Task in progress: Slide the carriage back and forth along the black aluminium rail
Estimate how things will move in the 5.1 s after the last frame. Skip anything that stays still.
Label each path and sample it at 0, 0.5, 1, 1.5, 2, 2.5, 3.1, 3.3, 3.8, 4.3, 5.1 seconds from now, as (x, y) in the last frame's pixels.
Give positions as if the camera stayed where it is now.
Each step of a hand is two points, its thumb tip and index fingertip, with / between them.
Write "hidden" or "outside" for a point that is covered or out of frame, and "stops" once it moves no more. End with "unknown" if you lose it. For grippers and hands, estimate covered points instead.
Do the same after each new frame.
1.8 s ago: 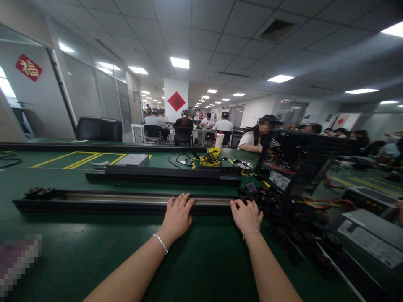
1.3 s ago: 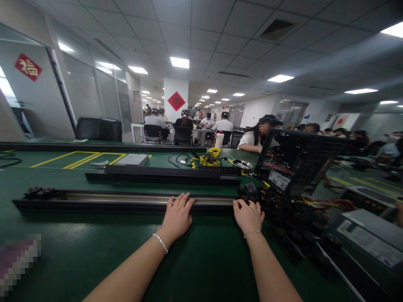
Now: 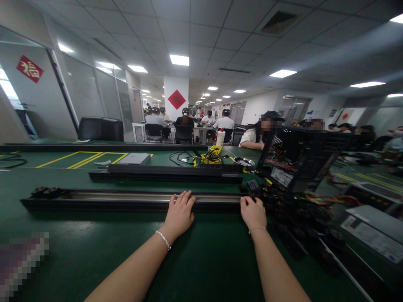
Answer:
black wheeled carriage: (253, 198) (253, 198) (253, 198) (251, 198) (252, 198) (253, 198) (253, 198) (253, 197) (254, 198) (258, 198) (270, 199)
right hand: (244, 198)/(243, 198) (246, 198)/(244, 198) (246, 198)/(242, 199) (246, 197)/(251, 190) (247, 198)/(250, 194) (246, 197)/(250, 194) (246, 197)/(250, 197) (246, 197)/(249, 197) (249, 198)/(252, 196) (251, 198)/(255, 196) (264, 197)/(271, 193)

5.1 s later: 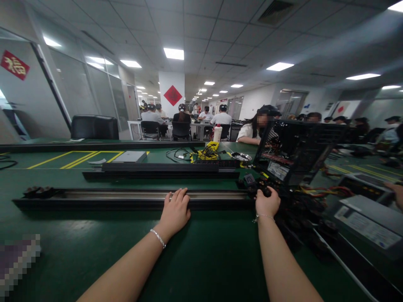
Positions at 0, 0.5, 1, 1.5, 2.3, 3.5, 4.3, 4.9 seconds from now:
black wheeled carriage: (266, 192) (277, 191) (273, 189) hidden hidden hidden hidden hidden
black wheeled carriage: (47, 191) (47, 191) (47, 191) (47, 191) (50, 191) (74, 192) (78, 191) (82, 193)
left hand: (188, 208)/(191, 200) (187, 209)/(191, 200) (188, 208)/(191, 199) (180, 198)/(181, 190) (80, 191)/(57, 184) (86, 192)/(78, 189) (92, 191)/(79, 189) (93, 191)/(81, 189)
right hand: (260, 190)/(267, 187) (271, 192)/(294, 187) (268, 192)/(286, 182) (228, 193)/(223, 189) stops

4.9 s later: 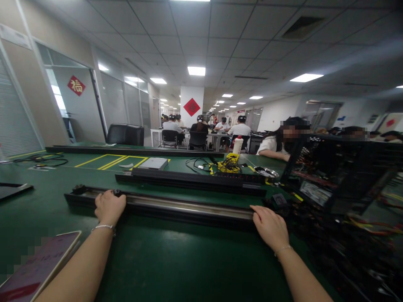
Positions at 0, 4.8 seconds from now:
black wheeled carriage: (117, 195) (135, 196)
left hand: (124, 194)/(114, 190) (138, 199)/(139, 194)

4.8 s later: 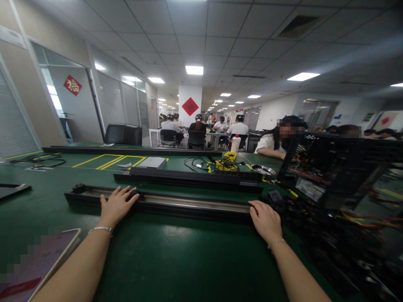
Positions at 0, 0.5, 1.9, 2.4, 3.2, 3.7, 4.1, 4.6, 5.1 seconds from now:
black wheeled carriage: (134, 194) (138, 194) (140, 194) (145, 195) (151, 195) (152, 195) (155, 196) (156, 197) (158, 197)
left hand: (137, 198)/(138, 193) (138, 198)/(141, 192) (141, 198)/(142, 189) (146, 198)/(146, 189) (154, 200)/(153, 190) (154, 200)/(153, 190) (157, 200)/(154, 190) (159, 201)/(155, 190) (160, 202)/(158, 190)

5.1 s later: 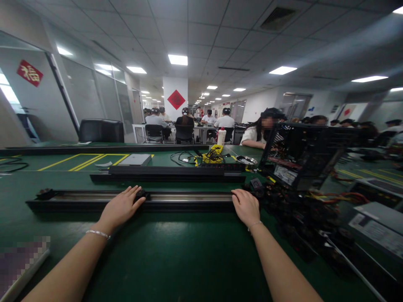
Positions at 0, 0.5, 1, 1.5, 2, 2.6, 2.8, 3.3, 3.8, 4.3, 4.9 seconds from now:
black wheeled carriage: (142, 195) (146, 195) (150, 196) (150, 195) (152, 196) (154, 195) (155, 196) (155, 196) (157, 197) (159, 196) (161, 196)
left hand: (144, 200)/(141, 188) (149, 200)/(145, 188) (153, 201)/(149, 188) (154, 201)/(149, 189) (155, 202)/(151, 189) (157, 202)/(153, 189) (158, 203)/(153, 189) (159, 203)/(153, 189) (160, 204)/(155, 190) (162, 206)/(158, 191) (164, 206)/(159, 191)

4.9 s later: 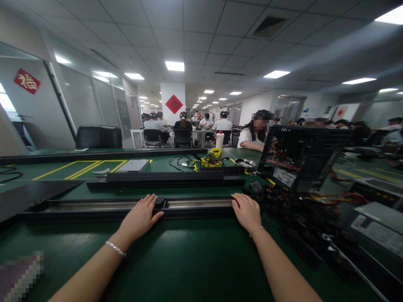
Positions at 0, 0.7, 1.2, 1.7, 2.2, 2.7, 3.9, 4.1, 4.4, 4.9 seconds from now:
black wheeled carriage: (160, 203) (163, 203) (165, 202) (168, 202) (170, 203) (171, 202) (175, 203) (177, 202) stops
left hand: (163, 213)/(157, 198) (164, 214)/(161, 200) (166, 217)/(161, 199) (168, 216)/(164, 200) (169, 217)/(166, 200) (170, 217)/(168, 199) (172, 220)/(172, 199) (174, 218)/(173, 199) stops

